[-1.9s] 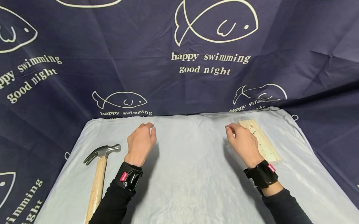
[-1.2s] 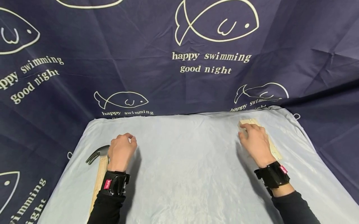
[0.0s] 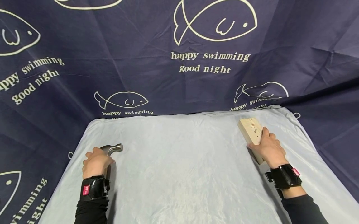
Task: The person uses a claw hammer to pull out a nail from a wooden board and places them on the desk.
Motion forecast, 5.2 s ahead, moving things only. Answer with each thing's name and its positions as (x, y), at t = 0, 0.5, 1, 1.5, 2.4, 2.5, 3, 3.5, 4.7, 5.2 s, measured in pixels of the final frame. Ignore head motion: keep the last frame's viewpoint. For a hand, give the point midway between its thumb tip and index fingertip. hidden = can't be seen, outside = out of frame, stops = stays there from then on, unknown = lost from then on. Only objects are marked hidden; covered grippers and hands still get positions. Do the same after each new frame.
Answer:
claw hammer with wooden handle: (103, 163) (103, 162) (103, 162) (102, 166) (101, 167) (102, 167) (102, 171) (110, 170) (131, 164) (139, 161)
small wooden board: (259, 139) (259, 139) (257, 137) (248, 135) (239, 136) (238, 135) (231, 136) (219, 139) (199, 147) (193, 151)
small metal nail: (255, 131) (255, 131) (255, 129) (246, 128) (237, 129) (236, 128) (229, 130) (217, 133) (195, 144) hidden
left hand: (101, 160) (101, 166) (101, 163) (101, 170) (102, 166) (104, 165) (114, 158) (125, 151) (148, 145) (158, 144)
right hand: (259, 137) (259, 143) (256, 144) (246, 143) (239, 142) (238, 141) (231, 142) (219, 143) (200, 151) (194, 155)

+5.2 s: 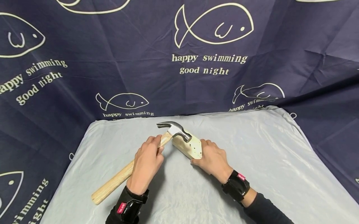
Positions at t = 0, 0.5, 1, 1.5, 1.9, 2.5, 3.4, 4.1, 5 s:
claw hammer with wooden handle: (141, 159) (144, 159) (143, 160) (141, 160) (142, 160) (146, 157) (152, 158) (153, 154) (168, 143)
left hand: (160, 143) (163, 145) (162, 147) (160, 146) (161, 146) (165, 144) (170, 147) (171, 145) (149, 143)
right hand: (194, 154) (192, 155) (192, 150) (190, 134) (181, 128) (181, 128) (185, 133) (188, 133) (203, 129)

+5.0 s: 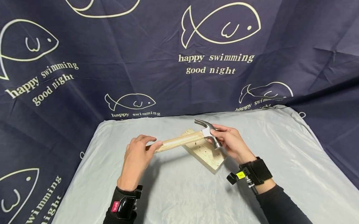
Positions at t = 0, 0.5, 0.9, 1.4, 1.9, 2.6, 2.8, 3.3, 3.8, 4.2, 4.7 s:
claw hammer with wooden handle: (175, 142) (180, 137) (186, 134) (185, 135) (180, 139) (180, 138) (179, 138) (181, 141) (181, 143) (180, 139) (182, 136)
left hand: (157, 142) (134, 131) (141, 136) (154, 139) (160, 137) (169, 136) (170, 137) (179, 142) (184, 146) (184, 142) (187, 138)
right hand: (210, 129) (219, 126) (224, 125) (223, 128) (217, 134) (216, 136) (216, 139) (217, 141) (217, 143) (216, 141) (218, 139)

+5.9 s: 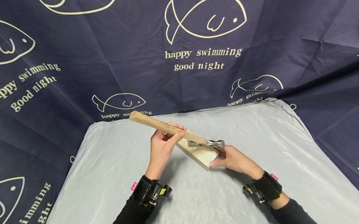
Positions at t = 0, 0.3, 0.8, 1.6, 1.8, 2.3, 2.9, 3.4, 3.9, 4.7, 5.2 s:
claw hammer with wooden handle: (178, 131) (179, 130) (178, 128) (172, 123) (168, 121) (174, 121) (179, 119) (189, 116) (199, 115) (205, 111) (183, 108)
small metal nail: (189, 142) (189, 142) (189, 142) (189, 142) (189, 142) (189, 142) (191, 140) hidden hidden hidden (195, 133)
left hand: (181, 130) (182, 128) (181, 126) (173, 120) (170, 119) (177, 118) (185, 119) (195, 117) (205, 117) (211, 113) (191, 109)

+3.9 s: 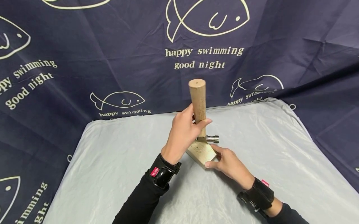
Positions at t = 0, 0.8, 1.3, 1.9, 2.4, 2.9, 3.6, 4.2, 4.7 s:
claw hammer with wooden handle: (200, 115) (206, 111) (184, 108) (162, 111) (158, 111) (160, 112) (164, 113) (164, 116) (160, 114)
small metal nail: hidden hidden (195, 133) (185, 135) (187, 133) (189, 135) (189, 139) (189, 139) (189, 133)
left hand: (206, 117) (213, 113) (192, 108) (168, 110) (163, 109) (164, 108) (167, 109) (166, 113) (164, 112)
right hand: (205, 155) (203, 155) (203, 155) (205, 153) (196, 142) (191, 140) (187, 139) (185, 142) (188, 135)

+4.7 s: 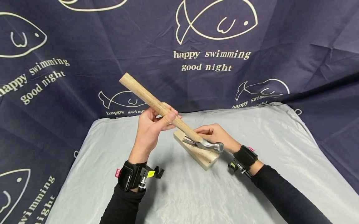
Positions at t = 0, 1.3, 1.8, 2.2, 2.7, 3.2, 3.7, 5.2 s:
claw hammer with wooden handle: (168, 114) (158, 112) (152, 111) (151, 111) (152, 111) (153, 111) (154, 111) (169, 118)
small metal nail: (194, 134) (204, 133) (213, 131) (221, 132) (226, 141) (226, 148) (225, 154) (222, 161)
left hand: (171, 112) (162, 110) (157, 109) (156, 109) (156, 109) (158, 110) (159, 110) (174, 116)
right hand: (193, 135) (205, 134) (213, 134) (221, 136) (224, 145) (226, 152) (224, 158) (221, 141)

